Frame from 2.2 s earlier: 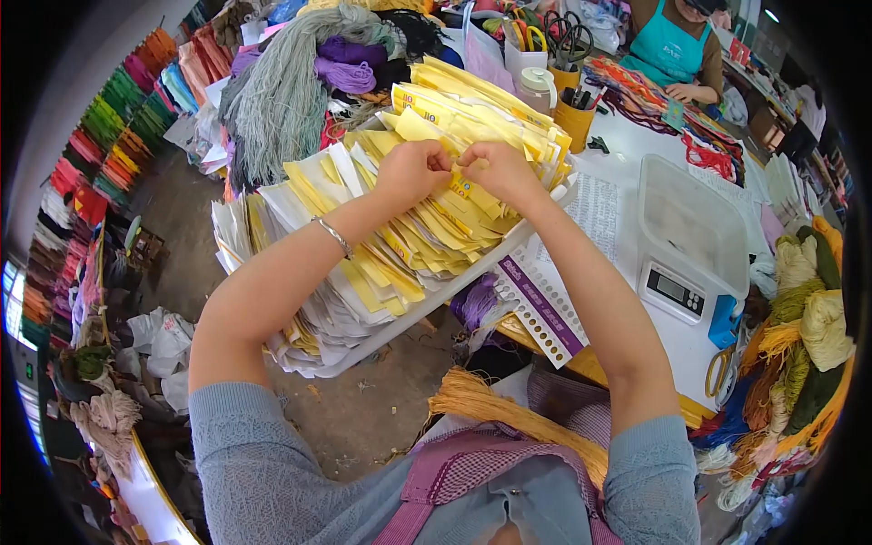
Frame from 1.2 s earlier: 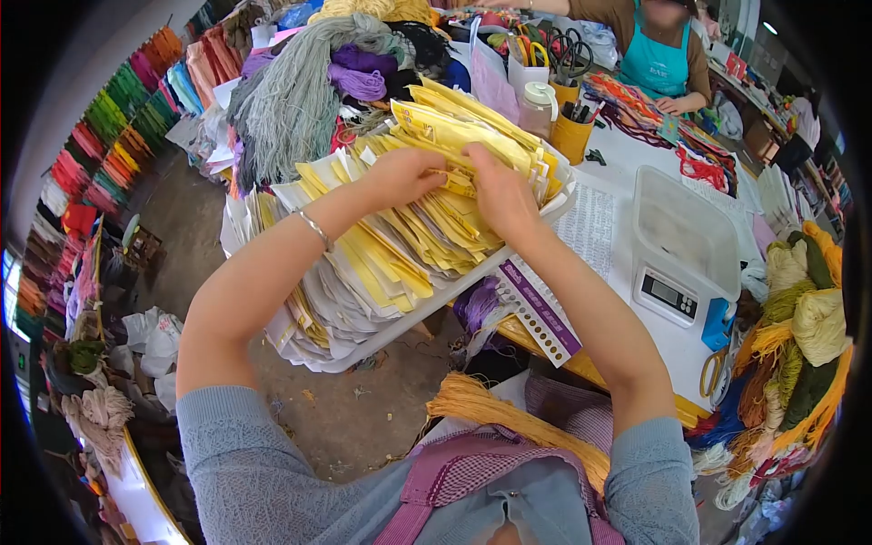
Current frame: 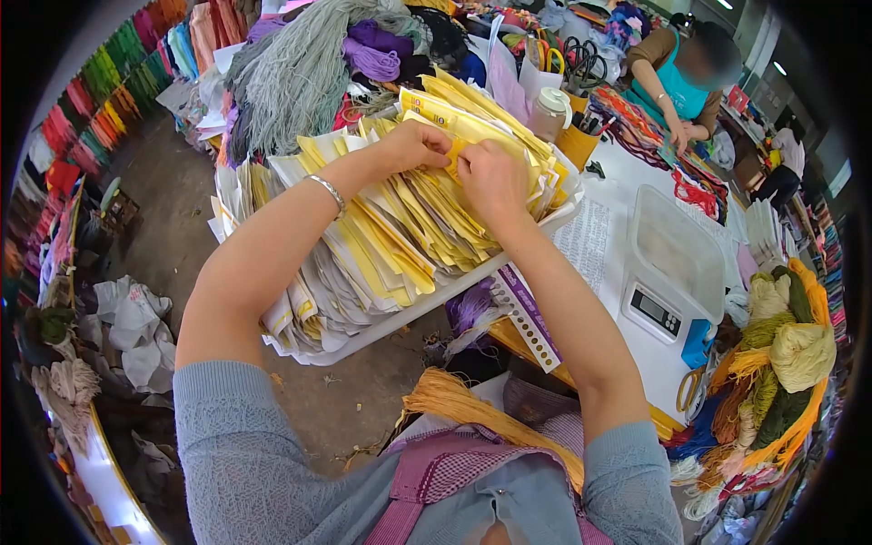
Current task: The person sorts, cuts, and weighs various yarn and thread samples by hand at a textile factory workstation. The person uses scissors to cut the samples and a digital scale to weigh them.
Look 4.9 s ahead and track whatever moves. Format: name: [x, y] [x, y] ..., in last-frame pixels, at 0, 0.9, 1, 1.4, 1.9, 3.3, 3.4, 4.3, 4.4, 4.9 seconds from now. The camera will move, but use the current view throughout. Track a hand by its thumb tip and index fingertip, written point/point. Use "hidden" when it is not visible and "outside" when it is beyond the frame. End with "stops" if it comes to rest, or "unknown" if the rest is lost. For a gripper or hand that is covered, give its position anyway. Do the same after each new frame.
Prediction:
golden yellow yarn hank: [488, 416] [488, 416] [488, 416] [488, 416] [488, 416] [498, 436] [497, 426] [330, 416] [340, 376] [369, 385]
small yellow sticker label: hidden hidden hidden hidden [460, 163] [660, 429] stops
left hand: [448, 164]/[449, 162] [447, 161]/[454, 158] [450, 162]/[456, 159] [449, 162]/[457, 160] [433, 163]/[429, 160] [485, 436]/[492, 423] [490, 425]/[491, 410] [263, 430]/[284, 279] [242, 333]/[283, 263] [282, 288]/[298, 298]
right hand: [462, 161]/[468, 160] [455, 161]/[470, 164] [455, 159]/[470, 163] [460, 156]/[469, 163] [473, 163]/[473, 167] [516, 466]/[536, 431] [512, 463]/[523, 430] [519, 449]/[512, 429] [528, 434]/[524, 409] [558, 448]/[561, 430]

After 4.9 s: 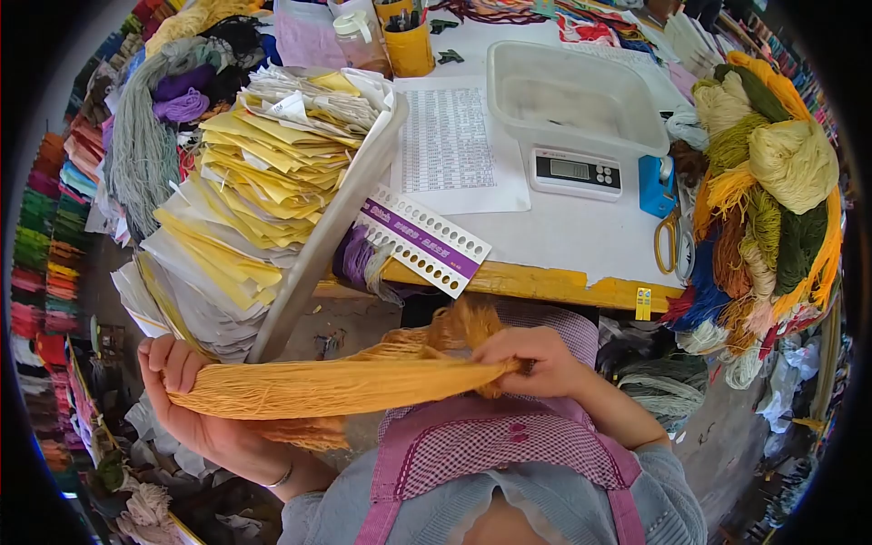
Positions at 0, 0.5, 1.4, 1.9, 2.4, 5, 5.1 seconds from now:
golden yellow yarn hank: [266, 390] [251, 399] [160, 418] [189, 402] [268, 365] hidden [317, 420]
left hand: [141, 355]/[145, 358] [109, 364]/[114, 367] [88, 436]/[96, 397] [137, 518]/[143, 358] [193, 392]/[279, 293] unknown
right hand: [496, 382]/[485, 363] [504, 387]/[495, 363] [404, 435]/[365, 419] [289, 418]/[265, 397] [330, 422]/[306, 342] unknown

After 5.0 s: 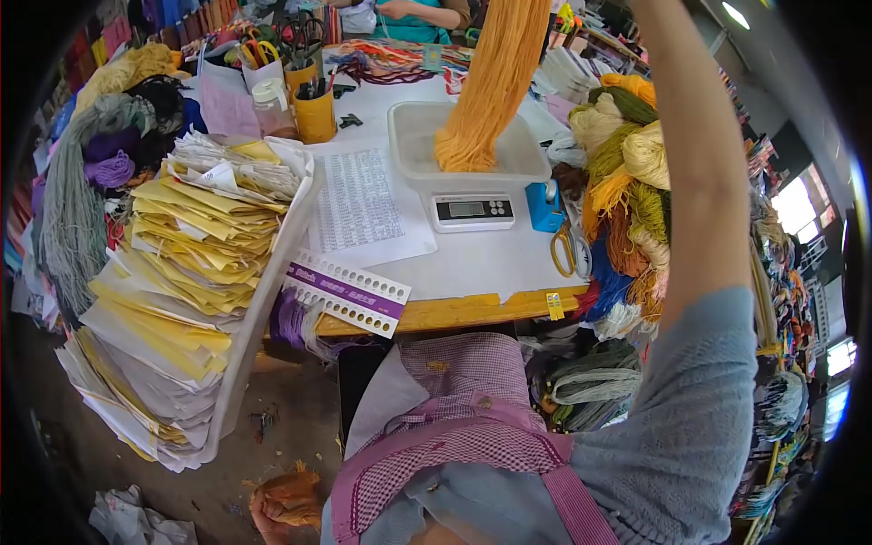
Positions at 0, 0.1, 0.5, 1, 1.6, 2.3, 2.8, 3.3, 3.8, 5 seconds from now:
golden yellow yarn hank: hidden [281, 493] [267, 474] [392, 398] [399, 370] [367, 318] [399, 253] [398, 255] [403, 257] [406, 261]
golden yellow yarn bundle: hidden [489, 93] [467, 155] [509, 177] [509, 177] [485, 154] [480, 165] [484, 169] [487, 170] [493, 175]

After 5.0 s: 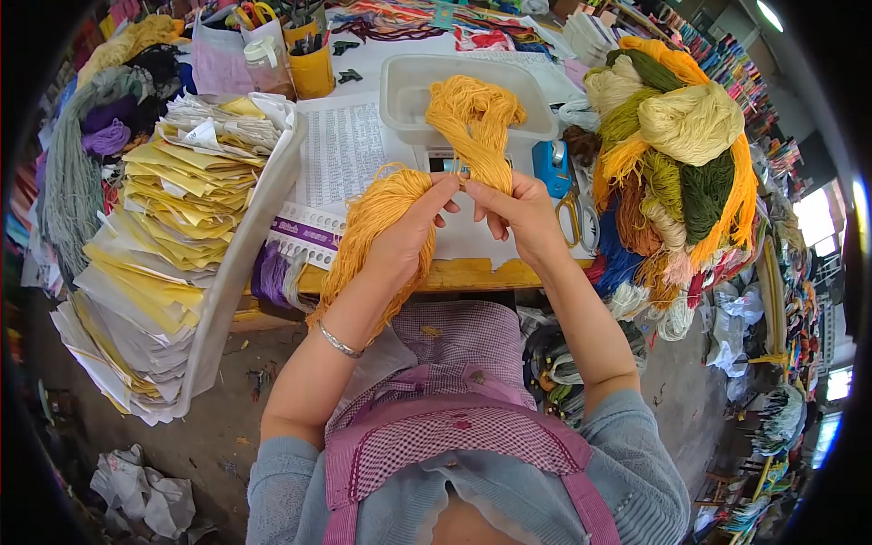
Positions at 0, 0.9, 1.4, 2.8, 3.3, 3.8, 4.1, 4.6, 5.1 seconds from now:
golden yellow yarn hank: [381, 215] [373, 217] [226, 419] [421, 347] [418, 329] [375, 335] [365, 335] [361, 338] [371, 326]
golden yellow yarn bundle: [474, 120] [475, 120] [507, 85] [498, 359] [485, 345] [452, 347] [447, 346] [466, 358] [445, 314]
small yellow sticker label: [558, 276] [558, 276] [558, 276] [558, 276] [574, 269] [453, 313] [437, 333] [444, 335] [437, 292]
left hand: [453, 184]/[460, 181] [444, 184]/[453, 177] [144, 447]/[160, 473] [494, 383]/[497, 309] [481, 355]/[479, 283] [452, 352]/[451, 272] [430, 344]/[445, 278] [442, 360]/[444, 354] [436, 301]/[432, 276]
right hand: [473, 188]/[473, 191] [480, 173]/[472, 176] [545, 26]/[555, 44] [539, 330]/[544, 314] [580, 274]/[576, 270] [459, 337]/[465, 328] [464, 333]/[462, 321] [459, 343]/[453, 344] [461, 307]/[457, 283]

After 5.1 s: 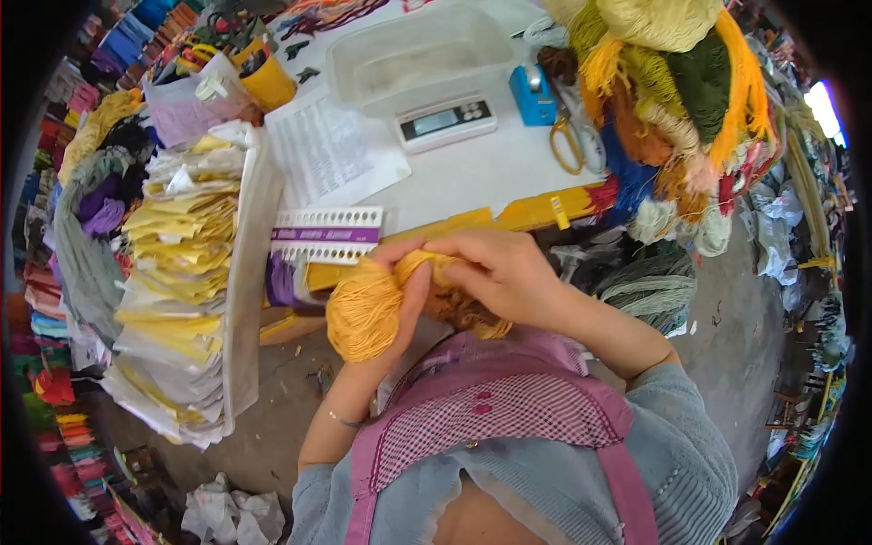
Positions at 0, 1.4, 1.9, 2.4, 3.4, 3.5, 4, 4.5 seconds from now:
golden yellow yarn hank: [362, 311] [321, 333] [319, 330] [326, 342] [229, 477] [240, 450] [249, 381] [244, 340]
golden yellow yarn bundle: [439, 279] [421, 298] [426, 275] [432, 277] [456, 347] [453, 334] stops
small yellow sticker label: [425, 259] [385, 299] [400, 263] [415, 265] [449, 344] [447, 336] stops
left hand: [423, 269]/[412, 244] [376, 306]/[368, 295] [367, 290]/[357, 272] [379, 307]/[365, 292] [201, 490]/[182, 415] [166, 463]/[184, 380] [172, 421]/[202, 310] [175, 367]/[240, 269]
right hand: [448, 270]/[434, 246] [543, 108]/[544, 114] [427, 274]/[426, 270] [405, 293]/[395, 261] [604, 343]/[587, 291] [545, 328]/[524, 291] [328, 320]/[334, 328] [308, 364]/[292, 315]

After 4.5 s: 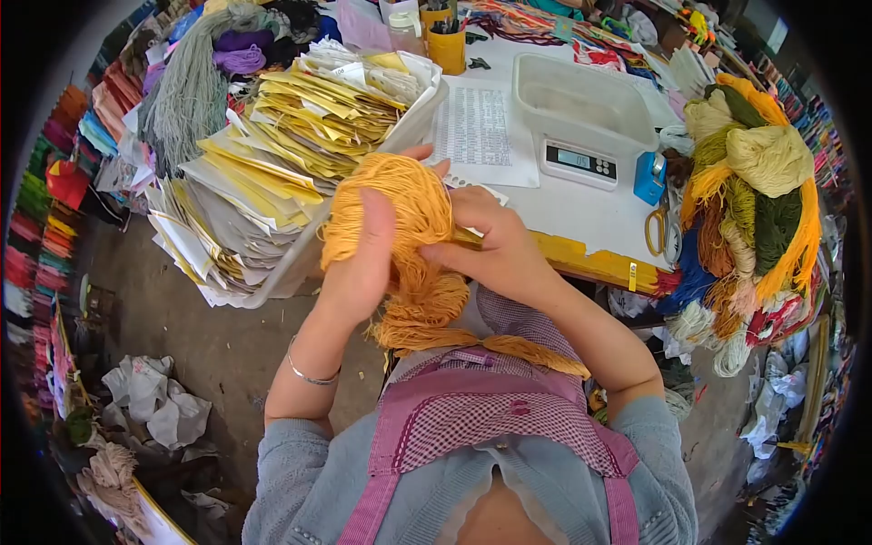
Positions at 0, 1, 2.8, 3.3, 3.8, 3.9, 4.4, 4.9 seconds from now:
golden yellow yarn hank: [392, 211] [407, 222] hidden hidden hidden [334, 364] [312, 320] [342, 294]
golden yellow yarn bundle: hidden hidden hidden hidden hidden [588, 76] [587, 112] [587, 112]
loose yellow thread strands: hidden hidden [508, 190] [508, 190] [508, 190] [508, 190] [508, 190] [530, 243]
left hand: [343, 176]/[426, 156] [438, 221]/[432, 192] unknown
right hand: [427, 268]/[433, 222] [461, 208]/[450, 205] unknown

